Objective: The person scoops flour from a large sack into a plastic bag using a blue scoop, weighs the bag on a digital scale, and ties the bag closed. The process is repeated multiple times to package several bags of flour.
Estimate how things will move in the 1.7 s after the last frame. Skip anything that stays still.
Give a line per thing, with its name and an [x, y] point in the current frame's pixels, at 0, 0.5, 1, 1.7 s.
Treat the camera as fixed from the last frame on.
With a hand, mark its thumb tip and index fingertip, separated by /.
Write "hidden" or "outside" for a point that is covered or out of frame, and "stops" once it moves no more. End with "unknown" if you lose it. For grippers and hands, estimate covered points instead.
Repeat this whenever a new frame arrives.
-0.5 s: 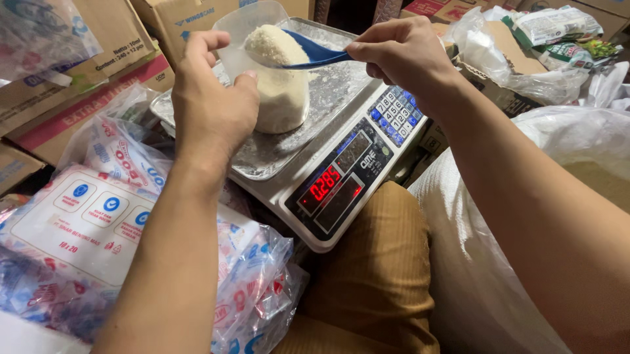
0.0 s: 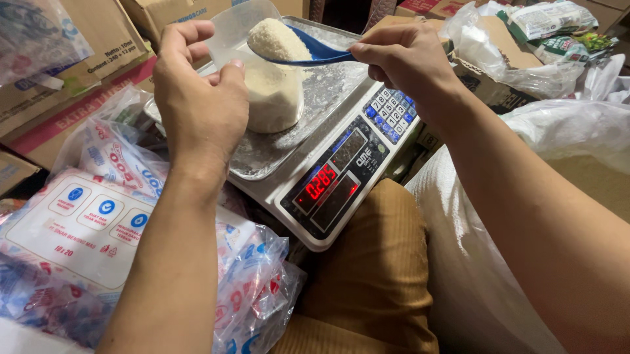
blue plastic scoop: [310, 49] [316, 46] [308, 46] [375, 70]
left hand: [234, 59]/[208, 25] [227, 62]/[194, 30] [223, 71]/[190, 40] [339, 121]/[315, 102]
right hand: [355, 49]/[354, 54] [359, 46]/[358, 51] [344, 44]/[346, 41] [428, 75]/[419, 83]

